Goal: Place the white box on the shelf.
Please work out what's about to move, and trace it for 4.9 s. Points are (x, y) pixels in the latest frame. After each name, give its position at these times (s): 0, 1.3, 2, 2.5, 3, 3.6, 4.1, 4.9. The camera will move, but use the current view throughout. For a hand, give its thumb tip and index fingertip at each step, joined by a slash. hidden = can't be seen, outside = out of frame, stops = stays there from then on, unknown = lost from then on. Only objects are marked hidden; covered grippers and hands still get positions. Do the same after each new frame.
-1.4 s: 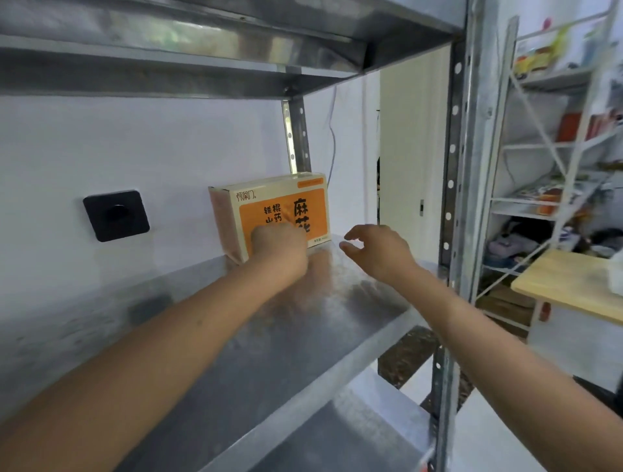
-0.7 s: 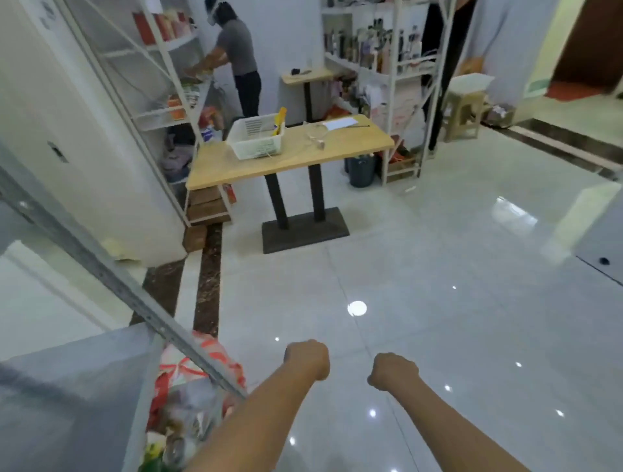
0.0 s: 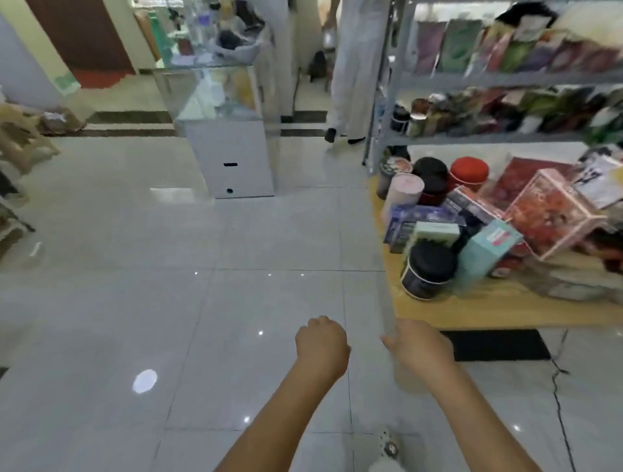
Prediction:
white yogurt box: (599, 180) (599, 180) (616, 209) outside outside (622, 336) hidden hidden
left hand: (347, 338)/(331, 326) outside/(582, 136) outside/(605, 165) outside outside unknown
right hand: (380, 328)/(392, 331) outside outside outside outside outside/(620, 114) unknown

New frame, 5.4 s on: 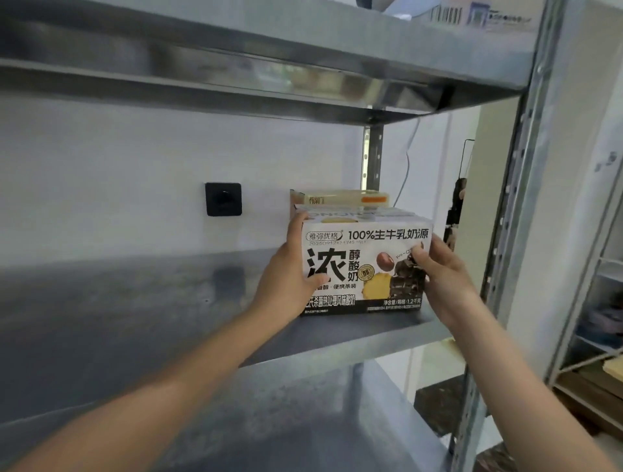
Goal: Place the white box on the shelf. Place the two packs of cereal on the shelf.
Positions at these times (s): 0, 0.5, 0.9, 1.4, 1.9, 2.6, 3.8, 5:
white yogurt box: (365, 263) (364, 246) (366, 246) (365, 244) (357, 236) stops
left hand: (327, 276)/(307, 211) (342, 256)/(323, 202) (342, 256)/(323, 202) (342, 254)/(321, 201) (353, 273)/(338, 259) outside unknown
right hand: (413, 248)/(408, 231) (407, 230)/(401, 219) (408, 229)/(403, 219) (409, 229)/(405, 218) (421, 270)/(423, 251) unknown

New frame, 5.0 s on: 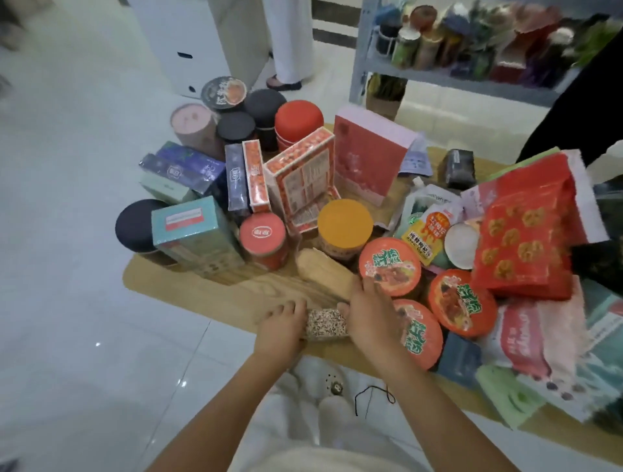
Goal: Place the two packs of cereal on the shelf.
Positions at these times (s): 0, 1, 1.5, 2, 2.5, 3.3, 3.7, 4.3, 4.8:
speckled grain pack with teal label: (323, 324) outside outside hidden hidden hidden hidden hidden hidden
yellow millet pack: (329, 274) (290, 355) outside hidden hidden hidden hidden hidden hidden
left hand: (302, 336)/(300, 304) outside outside unknown
right hand: (340, 299)/(355, 273) (281, 376)/(295, 320) outside unknown

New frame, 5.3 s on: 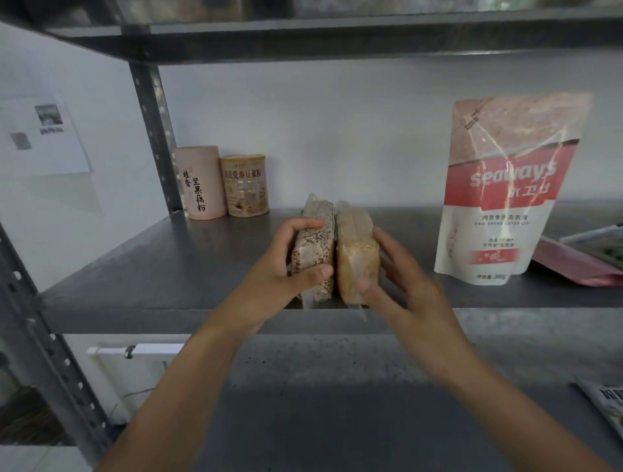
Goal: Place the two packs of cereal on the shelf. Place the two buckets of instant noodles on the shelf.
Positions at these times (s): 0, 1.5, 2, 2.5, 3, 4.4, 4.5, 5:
speckled grain pack with teal label: (313, 251) (346, 232) stops
yellow millet pack: (356, 253) (381, 238) stops
left hand: (332, 269)/(323, 226) outside unknown
right hand: (355, 280)/(365, 227) outside unknown

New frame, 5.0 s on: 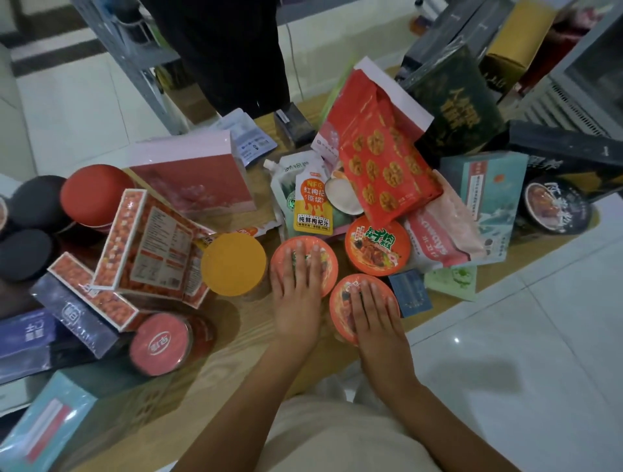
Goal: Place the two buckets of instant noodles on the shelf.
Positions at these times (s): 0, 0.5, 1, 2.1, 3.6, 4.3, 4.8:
orange instant noodle cup: (304, 267) (304, 300) outside hidden hidden hidden hidden
orange instant noodle cup: (363, 308) (382, 310) (347, 423) hidden hidden hidden hidden
left hand: (309, 293)/(308, 252) (319, 311)/(296, 268) outside unknown
right hand: (358, 322)/(360, 285) (389, 344)/(375, 279) (404, 434)/(330, 441) unknown

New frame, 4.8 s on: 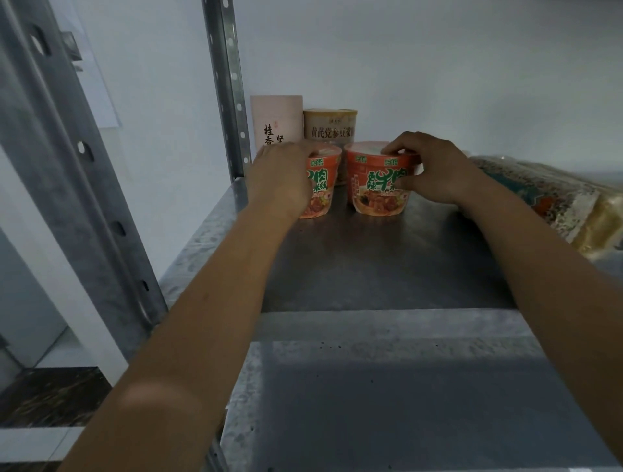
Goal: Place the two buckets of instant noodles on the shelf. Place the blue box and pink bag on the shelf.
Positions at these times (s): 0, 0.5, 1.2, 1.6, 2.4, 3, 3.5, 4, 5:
left hand: (313, 173)/(320, 134) (321, 168)/(308, 129) outside unknown
right hand: (397, 182)/(385, 151) (391, 188)/(394, 142) outside unknown

